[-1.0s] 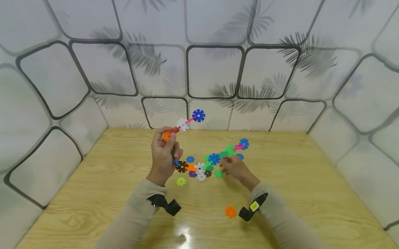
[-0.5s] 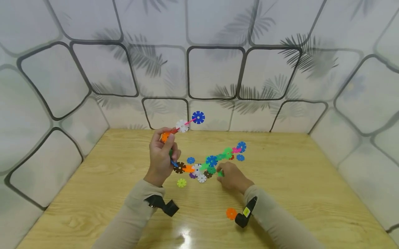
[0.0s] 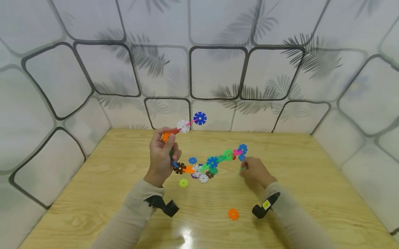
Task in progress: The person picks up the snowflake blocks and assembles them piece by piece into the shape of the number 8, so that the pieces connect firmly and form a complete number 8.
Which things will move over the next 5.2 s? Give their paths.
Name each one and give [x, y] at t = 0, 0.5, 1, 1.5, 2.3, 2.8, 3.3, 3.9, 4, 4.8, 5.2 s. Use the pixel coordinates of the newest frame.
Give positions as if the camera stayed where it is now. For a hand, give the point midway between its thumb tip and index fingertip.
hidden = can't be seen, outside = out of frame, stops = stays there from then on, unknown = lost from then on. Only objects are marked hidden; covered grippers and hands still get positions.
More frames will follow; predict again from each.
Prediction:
multicolored snowflake block chain: [213, 163] [216, 173] [215, 179] [216, 179] [217, 181] [219, 181] [218, 185] [219, 190] [218, 190] [218, 192] [216, 201]
light green snowflake block: [243, 167] [234, 130] [229, 134] [230, 134] [232, 134] [232, 136] [230, 141] [230, 143] [230, 143] [231, 138] [219, 150]
left hand: [174, 133] [183, 138] [186, 142] [188, 142] [192, 147] [192, 144] [193, 147] [195, 154] [195, 153] [204, 153] [205, 159]
right hand: [242, 167] [238, 130] [230, 135] [231, 135] [233, 134] [232, 136] [229, 139] [230, 141] [230, 142] [227, 140] [218, 150]

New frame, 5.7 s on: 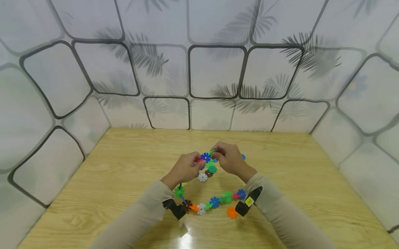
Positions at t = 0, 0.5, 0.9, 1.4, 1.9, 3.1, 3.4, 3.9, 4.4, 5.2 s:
multicolored snowflake block chain: [214, 202] [211, 210] [217, 196] [216, 194] [219, 183] [215, 174] [214, 172] [211, 169] [210, 173] [209, 176]
light green snowflake block: [213, 152] [212, 157] [211, 149] [207, 148] [200, 147] [212, 153] stops
left hand: [204, 164] [204, 167] [204, 158] [203, 151] [201, 149] [209, 155] stops
right hand: [211, 153] [211, 157] [217, 146] [239, 174] [239, 160] [215, 147] [216, 149] stops

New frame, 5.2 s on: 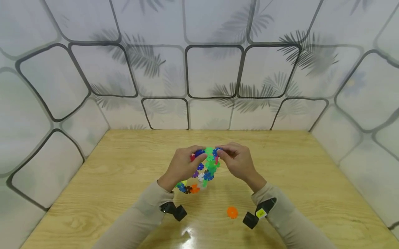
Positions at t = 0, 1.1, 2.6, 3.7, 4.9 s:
left hand: [207, 152] [209, 153] [206, 150] [210, 157] [215, 156]

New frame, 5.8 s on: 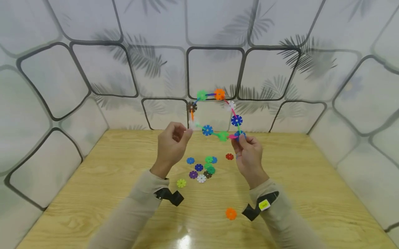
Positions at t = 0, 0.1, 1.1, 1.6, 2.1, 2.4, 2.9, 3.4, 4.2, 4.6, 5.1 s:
multicolored snowflake block chain: [208, 130] [206, 125] [182, 123] [176, 122] [175, 120] [177, 120] [180, 121] [179, 120] [182, 122] [180, 120] [179, 120]
light green snowflake block: [239, 129] [238, 128] [209, 142] [207, 135] [205, 131] [208, 131] [212, 132] [211, 132] [214, 135] [211, 135] [209, 136]
blue snowflake block: hidden hidden hidden [239, 165] [228, 151] [221, 143] [219, 143] [218, 143] [220, 147] [217, 147] [215, 148]
right hand: [240, 136] [238, 135] [219, 149] [237, 165] [227, 153] [220, 145] [218, 145] [216, 143] [217, 147] [223, 142] [226, 162]

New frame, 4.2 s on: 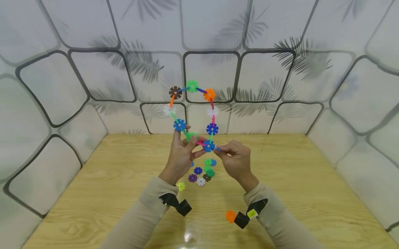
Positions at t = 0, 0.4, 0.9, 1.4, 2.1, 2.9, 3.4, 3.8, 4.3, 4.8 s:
multicolored snowflake block chain: [180, 125] [178, 124] [176, 124] [173, 122] [165, 121] [168, 123] [169, 121] [164, 120] stops
light green snowflake block: [211, 138] [209, 138] [207, 138] [205, 137] [200, 132] [202, 134] [203, 134] [198, 134] stops
blue snowflake block: [218, 149] [215, 149] [213, 151] [211, 149] [208, 144] [210, 146] [210, 146] [204, 146] stops
red snowflake block: hidden hidden [227, 158] [232, 171] [220, 147] [219, 148] [217, 149] [212, 148] stops
orange snowflake block: [231, 216] [231, 216] [231, 216] [231, 216] [231, 216] [231, 216] [231, 216] [231, 216] [228, 203] [223, 178]
left hand: [192, 130] [191, 129] [188, 129] [185, 126] [178, 124] [180, 126] [181, 124] [176, 123] stops
right hand: [214, 149] [221, 144] [225, 164] [230, 173] [219, 149] [217, 150] [217, 149] [221, 191] [228, 202] [223, 178]

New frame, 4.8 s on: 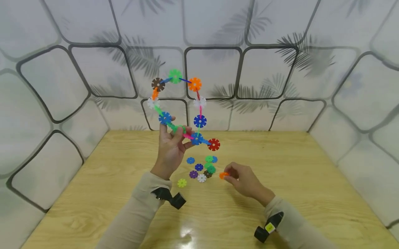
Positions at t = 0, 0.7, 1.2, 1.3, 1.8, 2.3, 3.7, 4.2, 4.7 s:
multicolored snowflake block chain: [165, 118] [171, 120] [172, 121] [172, 121] [171, 123] [172, 121] [159, 117] stops
light green snowflake block: [199, 130] [204, 132] [206, 135] [206, 135] [205, 136] [204, 135] [194, 128] [192, 127] [191, 126]
blue snowflake block: [205, 142] [210, 144] [212, 146] [212, 146] [211, 147] [209, 147] [201, 139] stops
red snowflake block: [214, 145] [218, 147] [219, 149] [220, 149] [219, 150] [217, 149] [209, 141] stops
orange snowflake block: [224, 175] [230, 150] [232, 154] [232, 154] [227, 153] [224, 152] [217, 145] stops
dark green snowflake block: [211, 169] [211, 169] [211, 169] [211, 169] [211, 169] [211, 169] [220, 174] [222, 160] [229, 146]
left hand: [177, 121] [183, 123] [185, 124] [186, 125] [185, 127] [185, 126] [173, 120] [172, 119] [170, 120]
right hand: [224, 175] [231, 152] [230, 154] [229, 154] [225, 153] [222, 152] [215, 176] [219, 158] [228, 144]

